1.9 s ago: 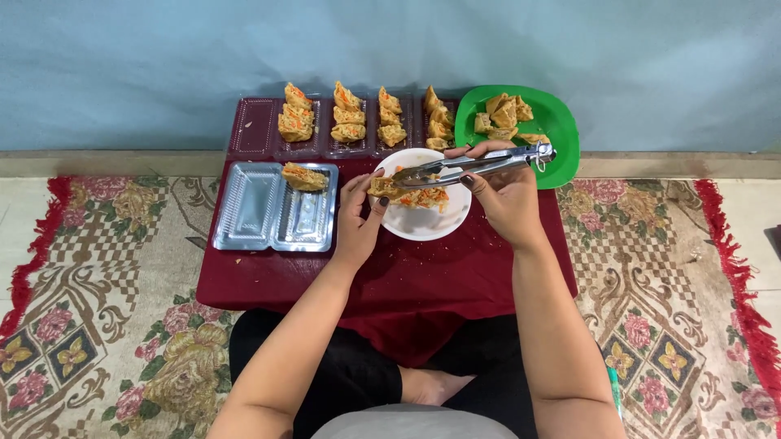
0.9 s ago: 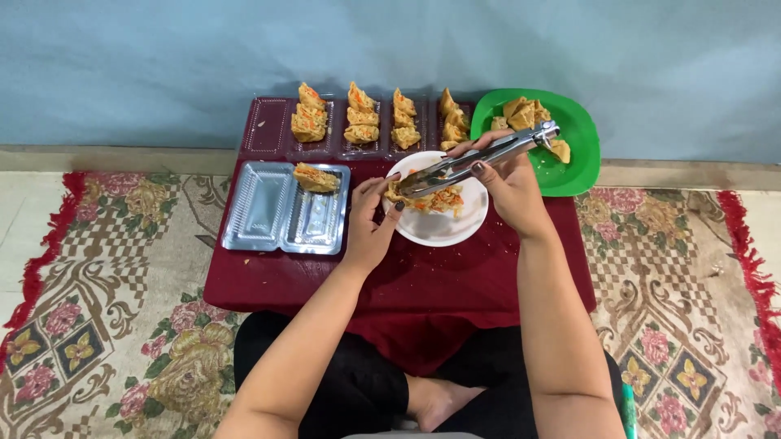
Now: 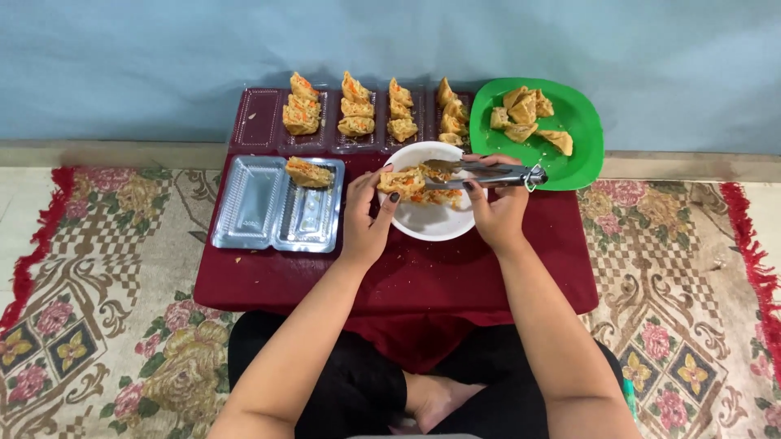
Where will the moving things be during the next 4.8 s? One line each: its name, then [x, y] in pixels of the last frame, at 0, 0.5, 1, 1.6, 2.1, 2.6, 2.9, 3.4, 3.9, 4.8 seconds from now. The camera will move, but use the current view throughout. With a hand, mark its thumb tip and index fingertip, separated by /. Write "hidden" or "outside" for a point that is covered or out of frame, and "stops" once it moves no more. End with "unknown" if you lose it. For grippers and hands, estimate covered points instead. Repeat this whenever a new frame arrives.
metal tongs: [484, 173] [485, 173] [483, 174] [495, 171] [494, 173] [501, 171] [497, 172] [500, 133] [484, 146] [491, 149]
fried tofu pocket: [399, 182] [399, 181] [398, 181] [399, 180] [415, 145] [410, 154] [407, 154] [401, 155] [398, 153] [389, 152]
left hand: [396, 193]/[390, 167] [395, 192]/[389, 165] [394, 191]/[388, 165] [397, 191]/[388, 166] [414, 166]/[405, 136] [409, 166]/[403, 143] [404, 164]/[403, 143] [397, 164]/[393, 143] [395, 161]/[389, 139] [387, 159]/[383, 137]
right hand: [463, 177]/[484, 164] [468, 175]/[487, 163] [467, 174]/[486, 164] [485, 168]/[497, 164] [480, 169]/[495, 166] [487, 171]/[505, 163] [480, 173]/[502, 164] [481, 130]/[500, 116] [472, 144]/[486, 131] [478, 149]/[493, 142]

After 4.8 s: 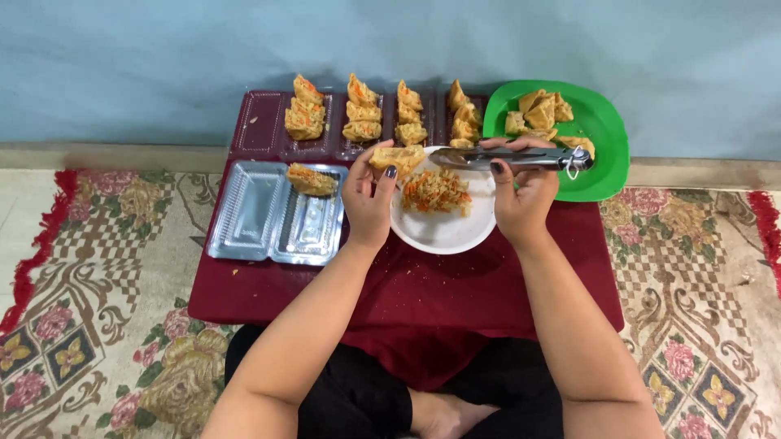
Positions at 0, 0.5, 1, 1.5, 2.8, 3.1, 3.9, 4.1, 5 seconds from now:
metal tongs: [510, 157] [506, 164] [513, 161] [521, 154] [530, 151] [537, 148] [519, 145] [506, 155] [513, 151]
fried tofu pocket: [397, 159] [399, 156] [406, 162] [403, 159] [414, 171] [415, 171] [394, 155] stops
left hand: [395, 166]/[391, 142] [398, 166]/[393, 142] [404, 169]/[400, 145] [403, 170]/[399, 144] [418, 185]/[417, 156] [417, 184]/[415, 157] [388, 167]/[389, 143] [391, 169]/[391, 143] [393, 173]/[393, 146]
right hand: [495, 158]/[512, 149] [484, 171]/[509, 155] [503, 162]/[516, 148] [504, 150]/[524, 142] [562, 149]/[561, 133] [571, 149]/[570, 131] [505, 146]/[522, 134] [495, 161]/[512, 144] [509, 147]/[521, 140]

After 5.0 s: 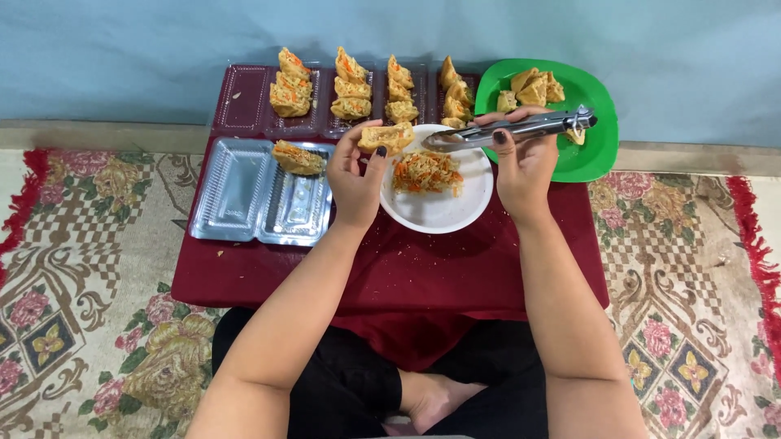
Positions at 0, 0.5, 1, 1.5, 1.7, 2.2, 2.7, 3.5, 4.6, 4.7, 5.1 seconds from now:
metal tongs: [508, 130] [502, 136] [485, 146] [494, 144] [521, 132] [518, 126] [582, 130] [486, 159] [473, 171] [482, 161] [482, 155]
fried tofu pocket: [386, 138] [398, 145] [401, 147] [401, 147] [401, 144] [405, 154] [410, 140] [394, 154] [390, 151] stops
left hand: [384, 154]/[385, 126] [395, 153]/[394, 129] [401, 159]/[400, 133] [396, 157]/[397, 132] [398, 157]/[396, 133] [406, 167]/[406, 137] [401, 162]/[401, 125] [387, 169]/[380, 137] [381, 169]/[378, 135] stops
right hand: [504, 127]/[516, 120] [487, 134]/[503, 125] [465, 149]/[481, 140] [475, 145]/[488, 138] [516, 129]/[527, 121] [526, 126]/[534, 109] [601, 130]/[608, 112] [463, 162]/[477, 151] [444, 182]/[458, 167] [460, 163]/[472, 153] [455, 158]/[470, 150]

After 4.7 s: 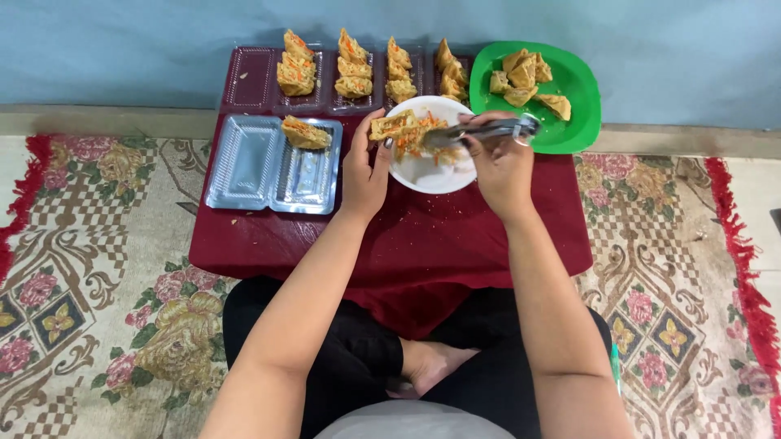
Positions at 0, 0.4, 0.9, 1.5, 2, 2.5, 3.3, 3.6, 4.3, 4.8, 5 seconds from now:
metal tongs: [480, 132] [480, 125] [488, 127] [470, 151] [469, 145] [518, 103] [508, 93] [528, 125] [480, 138] [486, 133] [469, 143]
left hand: [384, 143]/[381, 111] [384, 143]/[380, 113] [382, 141]/[377, 112] [383, 142]/[377, 112] [394, 142]/[390, 112] [400, 146]/[393, 119] [406, 148]/[400, 120] [391, 135]/[386, 107] stops
right hand: [459, 134]/[471, 124] [456, 128]/[468, 121] [468, 127]/[484, 121] [448, 153]/[466, 144] [450, 146]/[463, 139] [518, 103]/[533, 91] [491, 95]/[507, 79] [516, 119]/[529, 112] [458, 136]/[472, 131] [469, 132]/[479, 126] [448, 146]/[460, 139]

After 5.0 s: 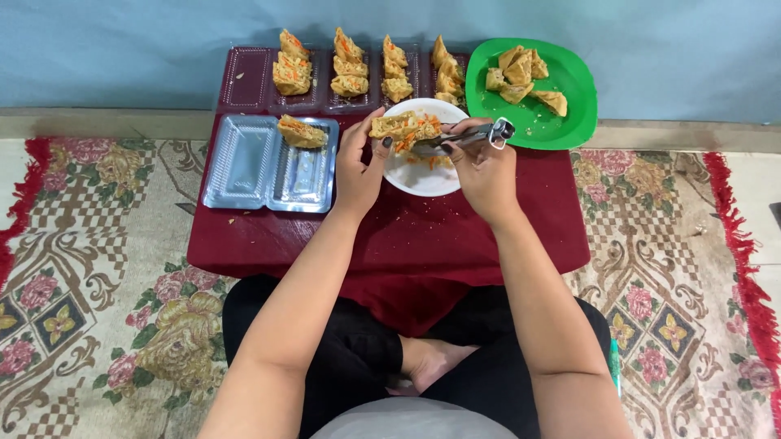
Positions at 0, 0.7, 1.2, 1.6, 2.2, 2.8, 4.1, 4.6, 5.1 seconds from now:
metal tongs: [463, 139] [500, 121] [479, 105] [516, 112] [485, 137] [466, 144] [509, 99] [498, 126] [479, 120]
right hand: [441, 142]/[454, 135] [489, 112]/[498, 111] [471, 105]/[481, 93] [519, 108]/[529, 100] [471, 140]/[486, 136] [444, 145]/[462, 139] [515, 91]/[526, 87] [487, 131]/[501, 126] [460, 129]/[478, 116]

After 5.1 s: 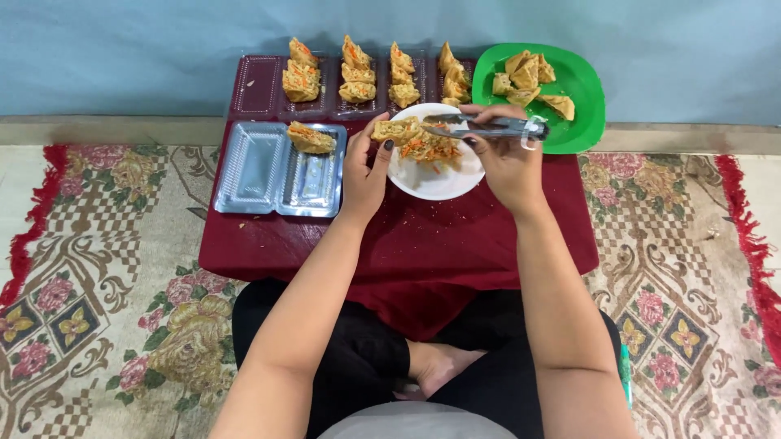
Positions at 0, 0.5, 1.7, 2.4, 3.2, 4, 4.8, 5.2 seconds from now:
metal tongs: [484, 126] [478, 127] [481, 115] [491, 114] [525, 132] [508, 155] [456, 144] [473, 141]
right hand: [465, 134]/[483, 121] [456, 132]/[471, 120] [476, 117]/[490, 105] [478, 118]/[492, 106] [524, 131]/[544, 127] [493, 162]/[512, 153] [435, 147]/[450, 137] [451, 147]/[468, 137]

